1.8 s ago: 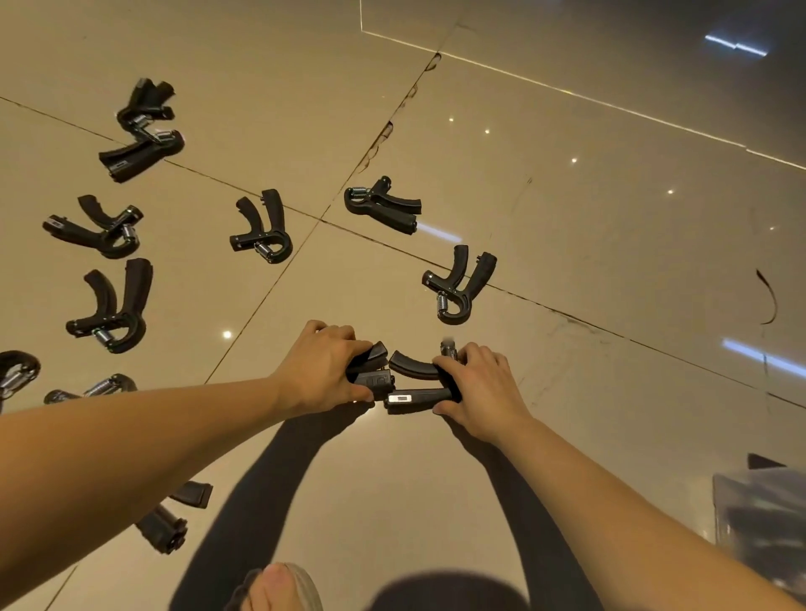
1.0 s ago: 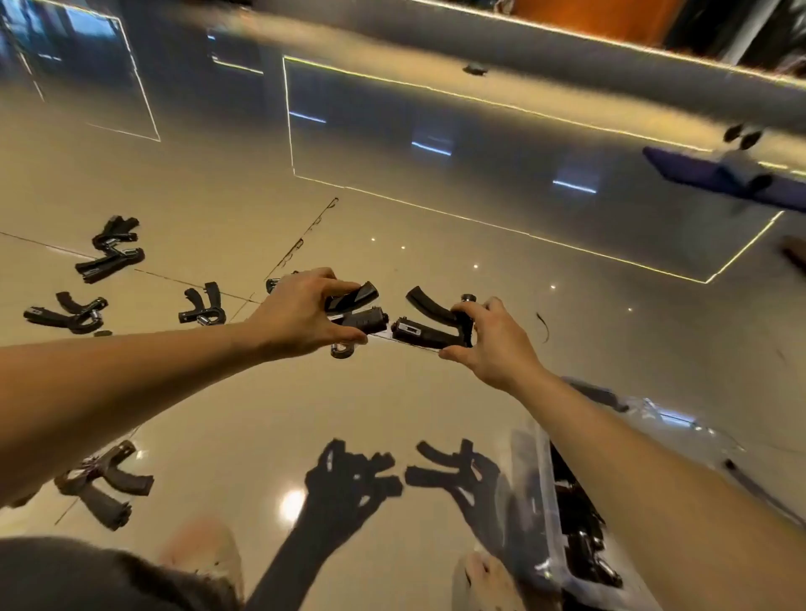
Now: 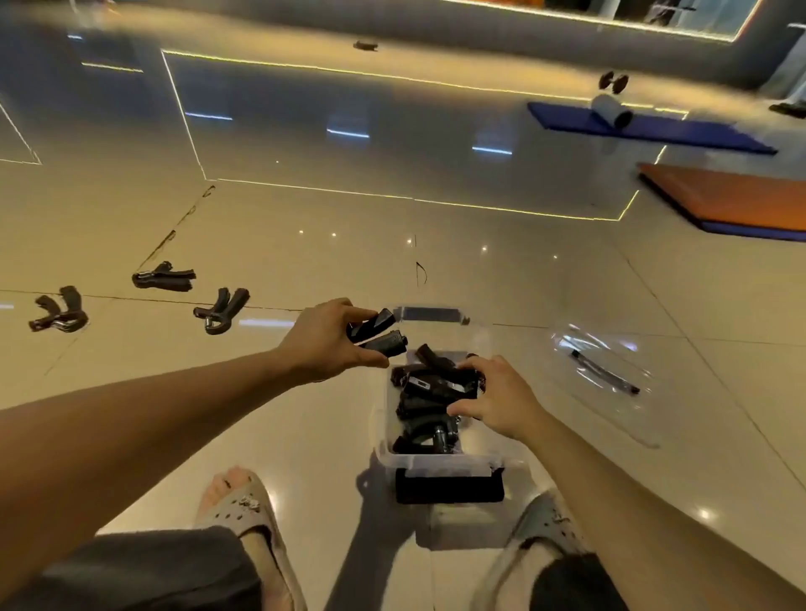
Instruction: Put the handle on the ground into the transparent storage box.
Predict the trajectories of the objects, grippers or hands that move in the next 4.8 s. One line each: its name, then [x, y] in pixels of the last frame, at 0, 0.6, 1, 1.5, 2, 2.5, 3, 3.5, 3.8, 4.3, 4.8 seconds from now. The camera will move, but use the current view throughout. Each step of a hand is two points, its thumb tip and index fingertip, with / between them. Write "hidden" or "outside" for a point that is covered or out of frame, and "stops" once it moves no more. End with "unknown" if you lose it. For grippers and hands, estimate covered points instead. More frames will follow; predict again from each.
black hand grip strengthener: [370, 336] [392, 349] [405, 345] [411, 350] [429, 348] [438, 349] [440, 308] [433, 334] [434, 350] [433, 369] [427, 407]
black hand grip strengthener: [443, 375] [434, 442] [431, 448] stops
left hand: [392, 353]/[378, 306] [410, 366]/[401, 329] [422, 360]/[416, 325] [428, 364]/[421, 329] [445, 362]/[441, 324] [450, 360]/[439, 322] [439, 327]/[423, 319] [404, 320]/[411, 321] [409, 331]/[418, 338] [410, 349]/[402, 326] [395, 396]/[391, 326]
right hand: [445, 408]/[455, 365] [446, 462]/[439, 421] [439, 466]/[435, 429] [444, 458]/[430, 430] [467, 330]/[454, 343] [460, 331]/[452, 342] [455, 336]/[450, 333] [460, 325]/[462, 306] [439, 372]/[434, 336] [440, 385]/[437, 360] [436, 416]/[430, 388]

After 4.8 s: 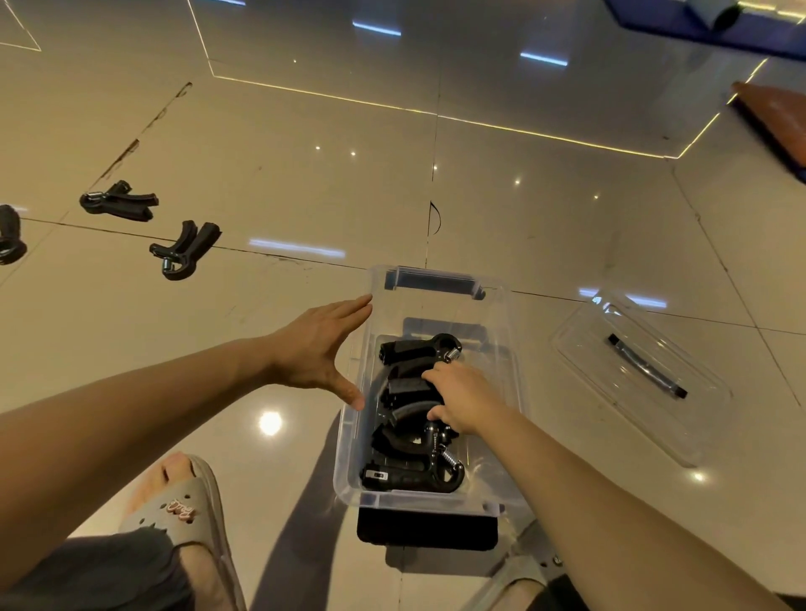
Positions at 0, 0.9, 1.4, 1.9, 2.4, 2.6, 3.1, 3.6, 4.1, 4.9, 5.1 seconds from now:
black hand grip strengthener: [9, 236] [9, 236] [9, 236] [9, 236] [9, 236] [9, 236] [12, 242] [69, 271] [66, 271] outside outside
black hand grip strengthener: [184, 251] [184, 251] [184, 251] [184, 251] [184, 251] [184, 251] [160, 243] [163, 256] [154, 260] outside outside
left hand: [367, 400]/[374, 298] [348, 410]/[357, 319] [115, 442]/[135, 358] outside outside outside [42, 259]/[9, 245] [47, 287]/[44, 247] [33, 276]/[29, 253] outside outside
right hand: [426, 411]/[423, 372] [412, 382]/[415, 355] [185, 350]/[209, 332] [30, 281]/[57, 282] [120, 223]/[152, 215] [150, 238]/[194, 230] [146, 247]/[166, 223] [156, 259]/[166, 235] [145, 264]/[160, 248] outside outside

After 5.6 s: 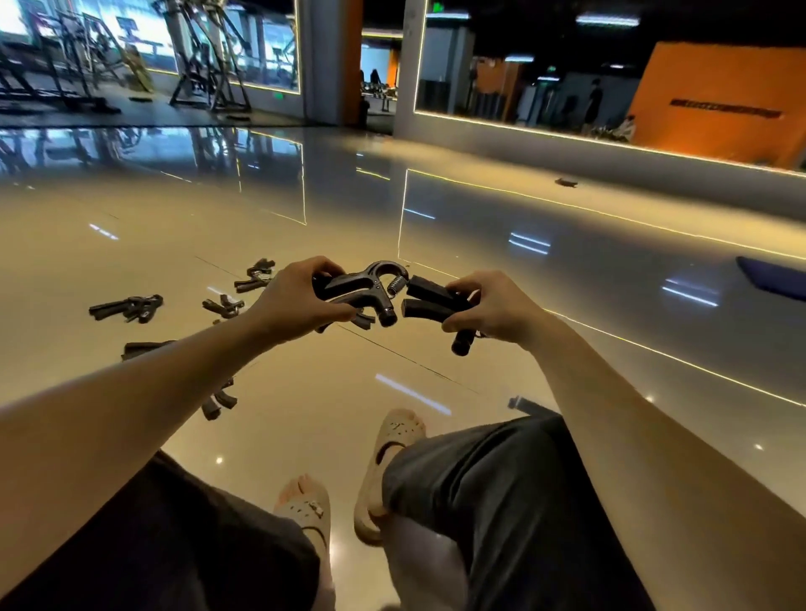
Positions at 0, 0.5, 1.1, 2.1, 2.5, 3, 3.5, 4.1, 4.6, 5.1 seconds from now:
black hand grip strengthener: [363, 289] [490, 354] [509, 399] [493, 388] [512, 393] [522, 396] [528, 411] [523, 461] [523, 461] hidden
black hand grip strengthener: [443, 309] [580, 398] [563, 445] [521, 468] [536, 443] [536, 443] [536, 443] hidden hidden hidden
left hand: [354, 313]/[344, 280] [484, 374]/[476, 342] [511, 407]/[499, 382] [489, 393]/[489, 368] [511, 393]/[507, 380] [519, 402]/[525, 386] [510, 386]/[509, 393] [493, 432]/[505, 396] [493, 432]/[501, 398] [394, 361]/[400, 347]
right hand: [444, 323]/[443, 293] [580, 412]/[571, 377] [563, 463]/[560, 444] [535, 469]/[528, 459] [528, 401]/[531, 385] [515, 405]/[521, 387] [533, 423]/[530, 400] [540, 466]/[534, 454] [533, 455]/[534, 436] [434, 367]/[436, 364]

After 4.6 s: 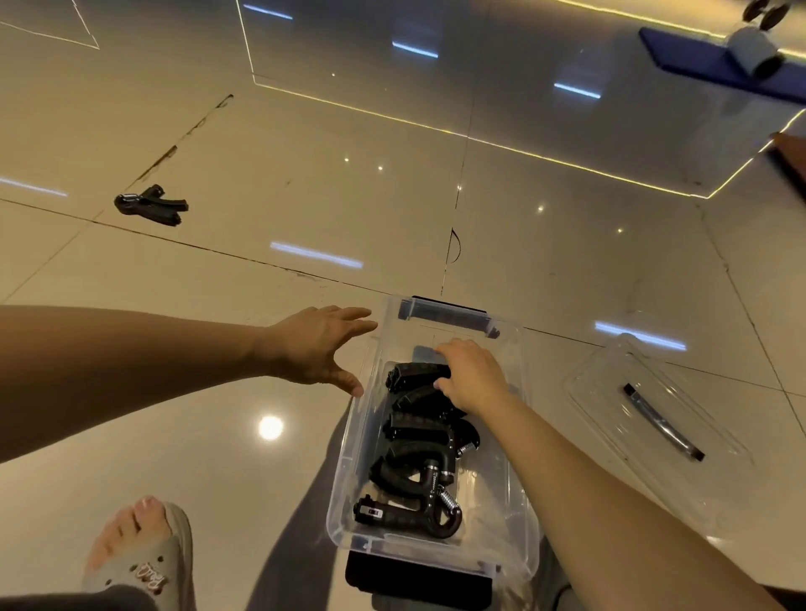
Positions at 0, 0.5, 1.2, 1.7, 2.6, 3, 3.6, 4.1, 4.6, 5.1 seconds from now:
black hand grip strengthener: hidden hidden outside outside outside outside outside hidden hidden [337, 496]
black hand grip strengthener: hidden outside outside outside outside outside outside outside [382, 542] [528, 430]
left hand: [368, 391]/[378, 319] [105, 358]/[128, 310] outside outside outside outside outside unknown
right hand: [435, 377]/[435, 347] [212, 340]/[224, 326] outside outside outside outside outside outside outside [554, 526]/[567, 474]

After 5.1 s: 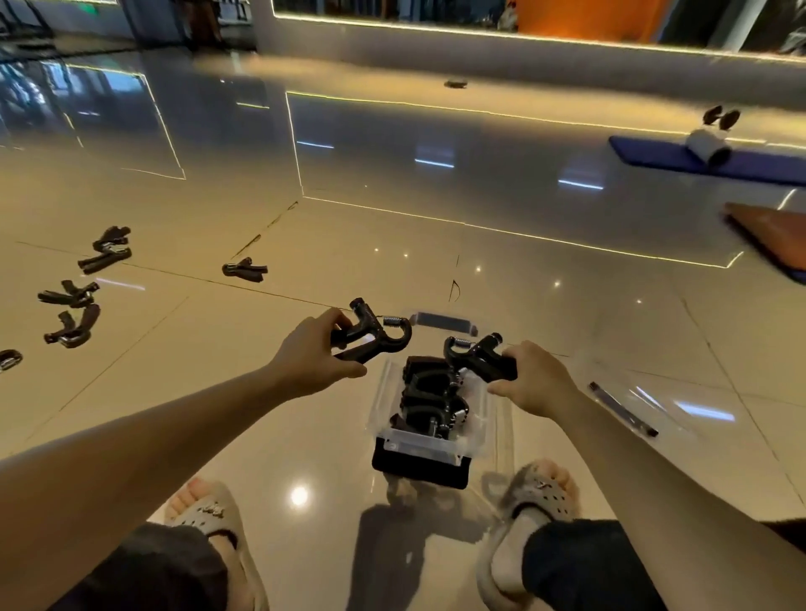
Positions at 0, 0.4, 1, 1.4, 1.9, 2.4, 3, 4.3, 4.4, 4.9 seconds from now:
black hand grip strengthener: [371, 334] [413, 343] [440, 382] [438, 418] [432, 429] [431, 427] [423, 424] stops
black hand grip strengthener: [480, 357] [471, 314] [465, 333] [461, 333] [459, 339] [459, 339] [457, 330] [454, 310] [451, 314] [442, 359]
left hand: [368, 369]/[351, 332] [400, 367]/[397, 337] [419, 401]/[426, 374] [418, 434]/[429, 410] [412, 441]/[426, 416] [413, 441]/[423, 421] [440, 377]/[432, 364] [457, 325]/[443, 299] [448, 327]/[438, 298] [432, 371]/[428, 347]
right hand: [485, 387]/[494, 366] [482, 338]/[489, 315] [473, 353]/[476, 329] [471, 353]/[474, 329] [467, 357]/[470, 334] [467, 359]/[469, 339] [465, 349]/[468, 324] [476, 297]/[474, 301] [473, 304]/[471, 308] [477, 351]/[483, 329]

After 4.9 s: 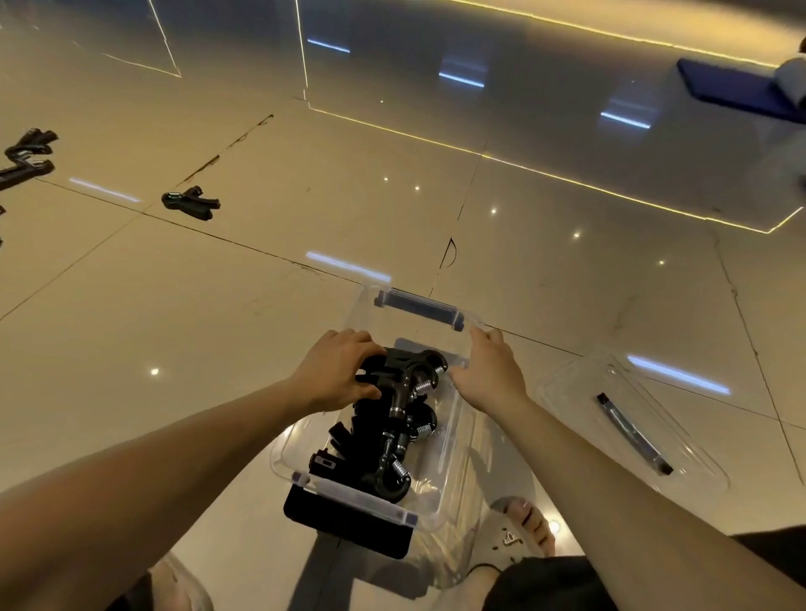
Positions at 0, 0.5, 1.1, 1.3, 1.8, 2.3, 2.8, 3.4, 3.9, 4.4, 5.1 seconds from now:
black hand grip strengthener: hidden hidden hidden hidden outside outside outside outside outside outside [43, 276]
black hand grip strengthener: [190, 203] [190, 203] [190, 203] [190, 203] [190, 203] [190, 203] [190, 203] [190, 203] [190, 203] [168, 213] [145, 245]
left hand: [387, 389]/[389, 350] [395, 417]/[397, 376] [385, 417]/[395, 382] [388, 418]/[394, 387] [372, 366]/[366, 332] [40, 313]/[43, 280] outside outside [22, 253]/outside [42, 253]/[0, 235] [53, 271]/[25, 268]
right hand: [454, 364]/[469, 330] [456, 385]/[467, 332] [454, 387]/[471, 336] [454, 387]/[474, 335] [411, 347]/[438, 316] [104, 294]/[147, 268] outside [62, 183]/[87, 174] [143, 220]/[169, 199] [156, 222]/[168, 212] [133, 258]/[152, 246]

